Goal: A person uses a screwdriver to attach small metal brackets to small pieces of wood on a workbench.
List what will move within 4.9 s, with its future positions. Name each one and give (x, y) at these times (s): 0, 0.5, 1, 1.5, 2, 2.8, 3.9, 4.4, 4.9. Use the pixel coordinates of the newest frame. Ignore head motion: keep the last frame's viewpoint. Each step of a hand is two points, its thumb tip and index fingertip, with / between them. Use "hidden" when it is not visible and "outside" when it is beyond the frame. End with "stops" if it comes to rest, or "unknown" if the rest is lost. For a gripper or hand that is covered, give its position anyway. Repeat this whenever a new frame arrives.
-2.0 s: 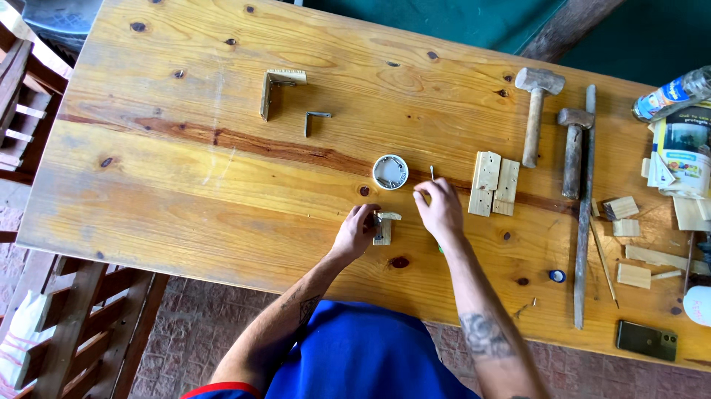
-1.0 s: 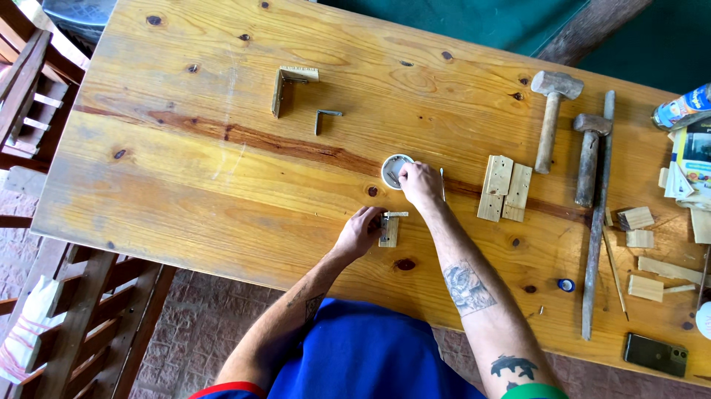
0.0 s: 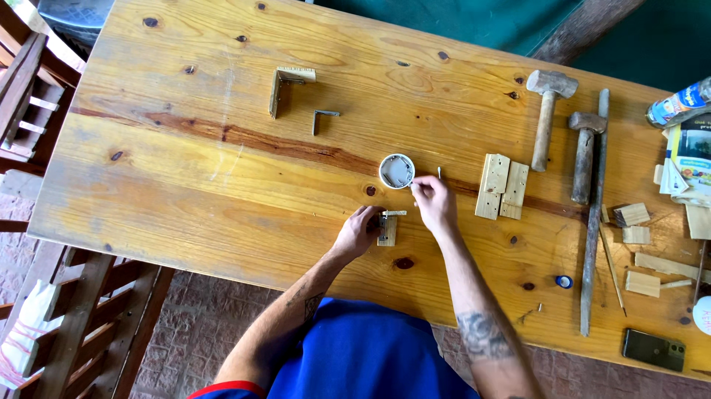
screwdriver with black and green handle: (440, 175) (440, 175) (440, 175) (440, 175) (440, 175) (448, 225) (448, 288) (439, 298) (429, 303)
small metal screw: (412, 183) (384, 238) (383, 237) hidden hidden hidden hidden hidden hidden
left hand: (382, 231)/(385, 208) (383, 230)/(384, 209) (383, 228)/(383, 207) (381, 232)/(385, 220) (382, 235)/(384, 227) stops
right hand: (415, 187)/(414, 183) (386, 242)/(388, 238) (384, 242)/(386, 237) (384, 238)/(389, 234) (384, 239)/(389, 234) (432, 237)/(450, 216) (443, 257)/(441, 239) (438, 257)/(430, 241) (430, 257)/(413, 252)

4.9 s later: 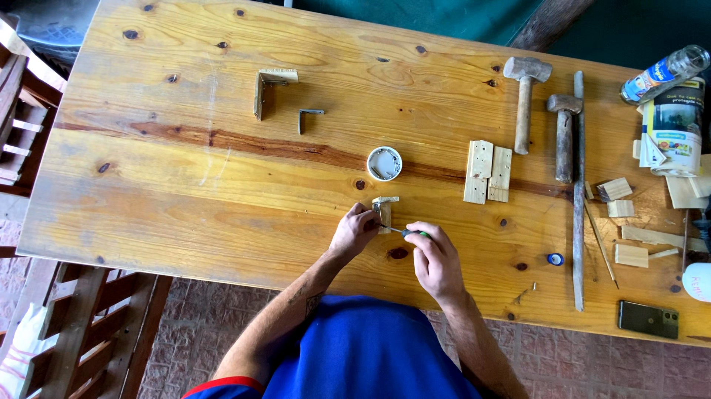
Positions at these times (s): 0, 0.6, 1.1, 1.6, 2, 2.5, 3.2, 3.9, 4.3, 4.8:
screwdriver with black and green handle: (405, 232) (405, 231) (402, 233) (396, 233) stops
right hand: (422, 239)/(405, 236) (423, 238)/(404, 232) (406, 241)/(407, 225) (398, 242)/(401, 236) (388, 239)/(396, 235) (397, 239)/(411, 240) (393, 242)/(404, 245) (390, 245)/(394, 247) (392, 244)/(396, 244) (397, 241)/(399, 237)

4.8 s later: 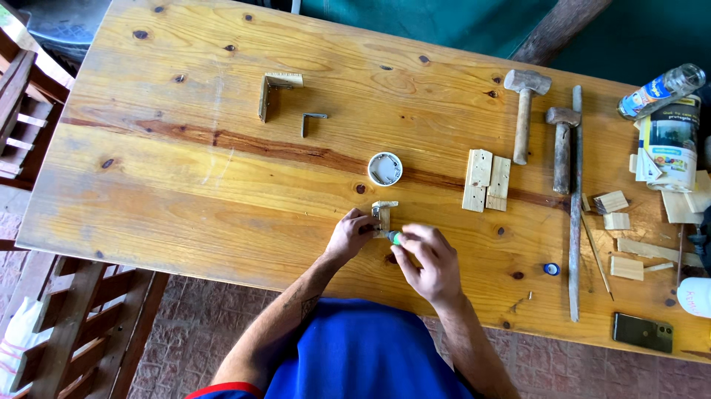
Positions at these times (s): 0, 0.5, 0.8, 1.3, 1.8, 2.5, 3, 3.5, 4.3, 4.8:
screwdriver with black and green handle: (393, 236) (390, 236) (389, 236) (384, 231) (379, 232) (392, 228) (391, 226) (402, 227) (454, 226) (441, 228)
left hand: (377, 232)/(378, 222) (377, 233)/(378, 222) (376, 233)/(378, 223) (377, 232)/(378, 222) (375, 229)/(375, 225) (376, 228)/(379, 223) (376, 229)/(380, 222) (377, 227)/(379, 222) (383, 236)/(383, 199) (394, 239)/(379, 202)
right hand: (396, 243)/(399, 239) (393, 242)/(393, 239) (392, 243)/(392, 245) (386, 238)/(385, 232) (385, 233)/(371, 229) (387, 232)/(399, 227) (397, 231)/(396, 224) (399, 230)/(414, 230) (461, 250)/(476, 250) (443, 257)/(455, 248)

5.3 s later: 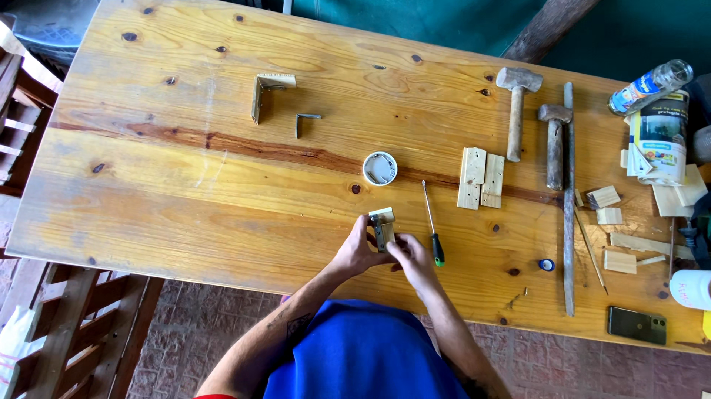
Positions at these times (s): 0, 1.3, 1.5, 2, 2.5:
L-shaped wooden corner piece with metal bracket: (382, 228) (253, 153) (250, 147) (252, 142) (260, 127)
left hand: (398, 257)/(377, 222) (240, 148)/(238, 154) (239, 143)/(234, 152) (245, 143)/(241, 148) (401, 181)/(416, 171)
right hand: (390, 242)/(393, 235) (382, 242)/(382, 227) stops

